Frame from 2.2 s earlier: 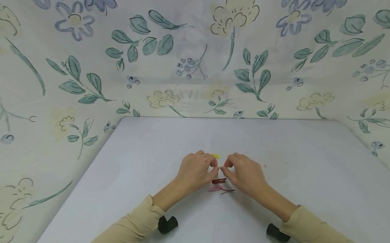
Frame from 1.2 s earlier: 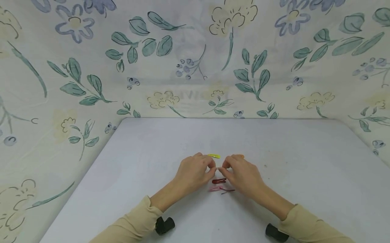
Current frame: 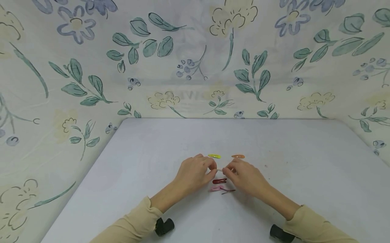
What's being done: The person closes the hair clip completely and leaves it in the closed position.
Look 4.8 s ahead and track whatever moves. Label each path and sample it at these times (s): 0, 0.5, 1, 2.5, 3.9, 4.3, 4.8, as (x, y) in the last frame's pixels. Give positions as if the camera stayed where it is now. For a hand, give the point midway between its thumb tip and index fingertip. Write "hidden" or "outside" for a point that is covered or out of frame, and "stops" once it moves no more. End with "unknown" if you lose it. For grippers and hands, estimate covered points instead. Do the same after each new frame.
white snap hair clip: (219, 170) (219, 171) (218, 172) (215, 163) stops
left hand: (205, 170) (205, 171) (204, 172) (202, 163) (200, 161) stops
right hand: (214, 171) (213, 173) (211, 174) (209, 165) (208, 162) (208, 162) (212, 162)

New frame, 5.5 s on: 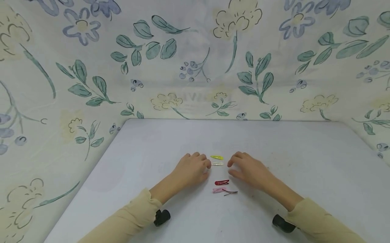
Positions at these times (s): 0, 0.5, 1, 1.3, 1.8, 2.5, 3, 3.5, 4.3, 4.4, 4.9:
red snap hair clip: (222, 182) (222, 182) (221, 183) (221, 183) (221, 182) (221, 178) (222, 174) (223, 168) (227, 161) stops
left hand: (199, 170) (202, 177) (208, 182) (208, 184) (208, 184) (207, 178) (207, 173) (209, 168) (212, 161) stops
right hand: (219, 170) (216, 179) (214, 183) (214, 183) (214, 182) (214, 179) (216, 177) (218, 171) (222, 164) stops

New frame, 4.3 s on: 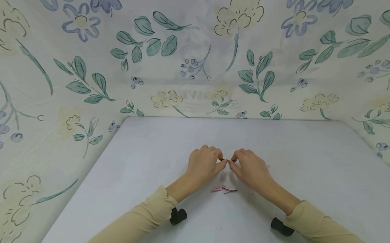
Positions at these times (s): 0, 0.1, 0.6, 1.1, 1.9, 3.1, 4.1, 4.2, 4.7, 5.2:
red snap hair clip: (227, 160) (227, 160) (228, 160) (229, 161) (229, 162) (229, 162) (235, 160) (237, 160) (240, 159) (241, 160)
left hand: (213, 160) (213, 160) (213, 160) (213, 161) (213, 163) (214, 161) (221, 160) (221, 160) (224, 159) (225, 160)
right hand: (222, 163) (222, 163) (223, 163) (224, 164) (223, 165) (224, 161) (231, 161) (231, 161) (234, 161) (236, 160)

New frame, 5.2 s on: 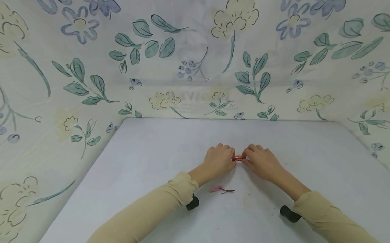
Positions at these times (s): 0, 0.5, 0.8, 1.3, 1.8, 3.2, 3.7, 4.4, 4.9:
left hand: (222, 160) (221, 161) (221, 161) (222, 162) (221, 162) (216, 166) (212, 181) (210, 191) (210, 190)
right hand: (233, 160) (234, 162) (233, 161) (233, 162) (233, 163) (225, 171) (223, 183) (219, 192) (220, 191)

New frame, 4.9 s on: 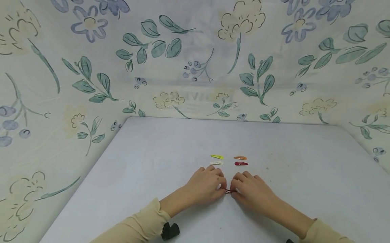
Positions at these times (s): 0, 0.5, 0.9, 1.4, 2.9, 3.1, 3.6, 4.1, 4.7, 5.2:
dark red snap hair clip: (229, 192) (230, 189) (230, 186) (230, 176) (224, 167) stops
left hand: (213, 190) (214, 190) (215, 185) (216, 175) (209, 166) stops
right hand: (223, 191) (224, 190) (222, 188) (223, 178) (218, 169) stops

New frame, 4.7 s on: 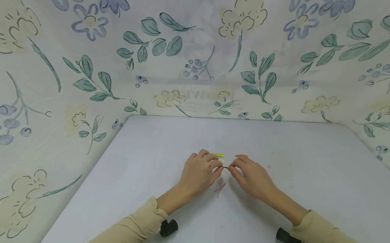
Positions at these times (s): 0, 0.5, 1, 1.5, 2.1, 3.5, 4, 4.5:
dark red snap hair clip: (225, 167) (224, 167) (221, 165) (220, 161) (219, 162) (219, 166) stops
left hand: (211, 166) (210, 166) (207, 164) (206, 160) (204, 161) (203, 165) (201, 164) (202, 171)
right hand: (219, 168) (218, 170) (215, 168) (214, 164) (212, 164) (213, 167) (215, 165) (213, 172)

